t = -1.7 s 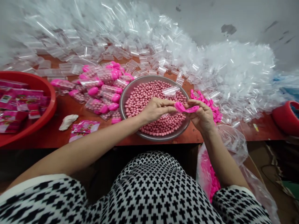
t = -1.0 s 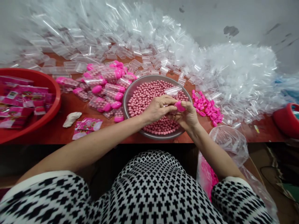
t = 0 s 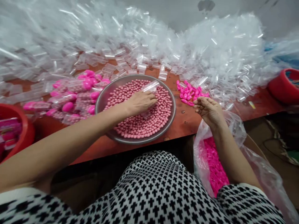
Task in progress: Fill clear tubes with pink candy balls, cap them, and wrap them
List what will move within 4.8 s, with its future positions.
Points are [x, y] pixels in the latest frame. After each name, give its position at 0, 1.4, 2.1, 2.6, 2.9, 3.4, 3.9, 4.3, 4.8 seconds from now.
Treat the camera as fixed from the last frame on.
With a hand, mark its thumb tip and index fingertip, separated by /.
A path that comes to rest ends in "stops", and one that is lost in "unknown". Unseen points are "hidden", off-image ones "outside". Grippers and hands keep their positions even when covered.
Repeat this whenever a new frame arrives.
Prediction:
clear plastic tube: [150, 103] [157, 107] [152, 107] [145, 109] [144, 108] [148, 109] [147, 108] [108, 97] hidden
pink cap: hidden [167, 100] [159, 102] [154, 105] [153, 105] [161, 106] [158, 104] [121, 86] hidden
clear plastic tube: [146, 114] [146, 114] [146, 114] [146, 114] [146, 114] [146, 114] [146, 114] [146, 114] [146, 120]
left hand: [152, 104]/[154, 106] [160, 111]/[162, 107] [158, 110]/[162, 104] [153, 109]/[157, 106] [153, 108]/[157, 106] [156, 110]/[160, 106] [154, 107]/[158, 106] [115, 90]/[120, 88] [146, 118]/[150, 120]
right hand: [201, 99]/[199, 100] [166, 102]/[167, 97] [159, 106]/[159, 102] [156, 110]/[155, 108] [154, 110]/[154, 107] [166, 104]/[160, 101] [153, 101]/[151, 106] [165, 89]/[151, 97] [179, 97]/[175, 98]

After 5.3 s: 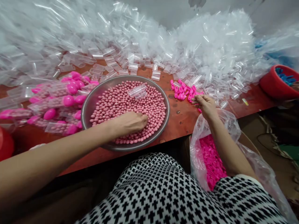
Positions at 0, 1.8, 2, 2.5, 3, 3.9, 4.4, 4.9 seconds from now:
pink cap: hidden [180, 102] [177, 102] [166, 104] [143, 107] [148, 118] [148, 113] [145, 114]
left hand: [141, 122]/[141, 126] [141, 111]/[143, 105] [141, 112]/[143, 107] [143, 112]/[146, 108] [144, 114]/[148, 109] [141, 120]/[148, 118] [144, 117]/[149, 117] [144, 118]/[149, 117]
right hand: [197, 95]/[195, 97] [174, 96]/[174, 94] [170, 98]/[170, 96] [173, 102]/[174, 102] [143, 112]/[139, 105] [149, 122]/[147, 121] [149, 117]/[145, 114] [146, 119]/[143, 118]

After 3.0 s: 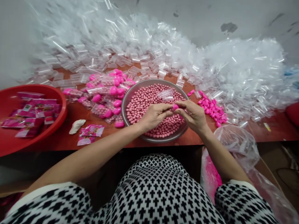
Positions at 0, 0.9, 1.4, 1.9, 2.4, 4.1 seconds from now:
pink cap: [176, 107] [176, 117] [178, 113] [175, 114] [179, 107] hidden
left hand: [175, 113]/[178, 110] [168, 118]/[173, 118] [174, 115]/[176, 116] [173, 116]/[176, 117] [175, 108]/[175, 104] [165, 94]/[167, 94]
right hand: [176, 111]/[173, 104] [176, 120]/[175, 120] [178, 116]/[176, 113] [175, 117]/[173, 116] [189, 117]/[186, 109] [174, 102]/[173, 93]

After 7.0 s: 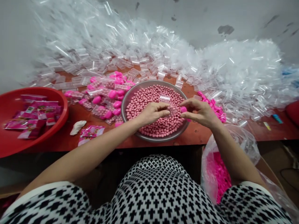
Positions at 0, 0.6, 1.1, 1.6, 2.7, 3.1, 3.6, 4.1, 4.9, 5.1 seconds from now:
clear plastic tube: [172, 110] [169, 107] [167, 109] [167, 111] [166, 111] [129, 88] hidden hidden hidden hidden
pink cap: [183, 110] [183, 109] [172, 107] [172, 109] [173, 108] [135, 80] hidden hidden hidden hidden
clear plastic tube: [164, 98] [164, 98] [164, 98] [164, 98] [164, 98] [164, 98] [168, 97] [169, 102] [171, 111] [169, 111]
left hand: [172, 113]/[174, 111] [167, 109]/[171, 108] [169, 111]/[171, 112] [169, 112]/[174, 110] [168, 110]/[171, 108] [133, 86]/[136, 81] [159, 101]/[163, 96] unknown
right hand: [179, 116]/[177, 108] [177, 110]/[175, 101] [170, 111]/[168, 105] [170, 113]/[170, 113] [171, 104]/[168, 106] [164, 99]/[165, 94] [167, 101]/[165, 99] [200, 105]/[197, 104] [199, 94]/[200, 93] [199, 95]/[200, 94]

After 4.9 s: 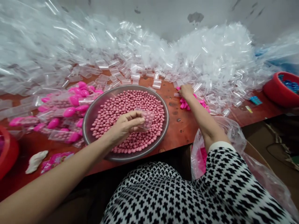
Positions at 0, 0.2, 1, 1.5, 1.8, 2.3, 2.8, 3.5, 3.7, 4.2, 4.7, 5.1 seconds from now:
clear plastic tube: [147, 119] [144, 120] [137, 115] [139, 118] [142, 118] [139, 117] [139, 116] [134, 120] [135, 124] [132, 119] [133, 123] [128, 118]
pink cap: [179, 89] [178, 91] [151, 111] [147, 119] [152, 119] [148, 119] [149, 119] [138, 117] [140, 122] [138, 115] [140, 120] [134, 114]
left hand: [147, 120]/[147, 118] [145, 124]/[145, 118] [135, 122]/[141, 114] [137, 123]/[142, 119] [135, 120]/[141, 120] [136, 119]/[140, 118] [135, 118]/[139, 118] [135, 122]/[140, 118] [137, 124]/[142, 121] [130, 120]/[137, 112] [135, 124]/[139, 119] [129, 118]/[135, 113]
right hand: [179, 91]/[181, 89] [180, 92]/[181, 90] [150, 116]/[146, 109] [148, 123]/[137, 118] [153, 120]/[148, 119] [149, 122]/[140, 115] [150, 122]/[142, 116] [138, 123]/[137, 118] [140, 125]/[139, 123] [150, 126]/[146, 112] [135, 117]/[135, 120] [128, 103]/[129, 112]

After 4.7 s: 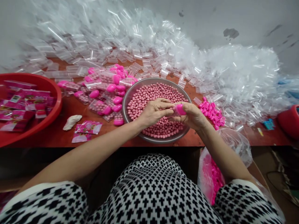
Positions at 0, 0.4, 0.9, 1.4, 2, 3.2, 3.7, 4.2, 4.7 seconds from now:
clear plastic tube: [172, 110] [167, 105] [129, 82] hidden hidden hidden hidden hidden hidden
pink cap: [180, 110] [175, 103] [134, 80] hidden hidden hidden hidden hidden hidden
clear plastic tube: hidden hidden [166, 105] [170, 104] [183, 112] [178, 107] [175, 105] [177, 108] [174, 111]
pink cap: hidden hidden hidden hidden [208, 100] hidden [181, 102] [186, 109] [181, 110]
left hand: [173, 111]/[177, 109] [170, 105]/[174, 103] [137, 82]/[137, 76] [164, 105]/[168, 104] [183, 113]/[182, 113] [184, 110]/[182, 105] [182, 107]/[179, 105] [179, 110]/[179, 108] [178, 113]/[180, 111]
right hand: [182, 105]/[174, 108] [177, 92]/[168, 101] [168, 108]/[169, 102] [180, 106]/[175, 105] [208, 104]/[205, 103] unknown

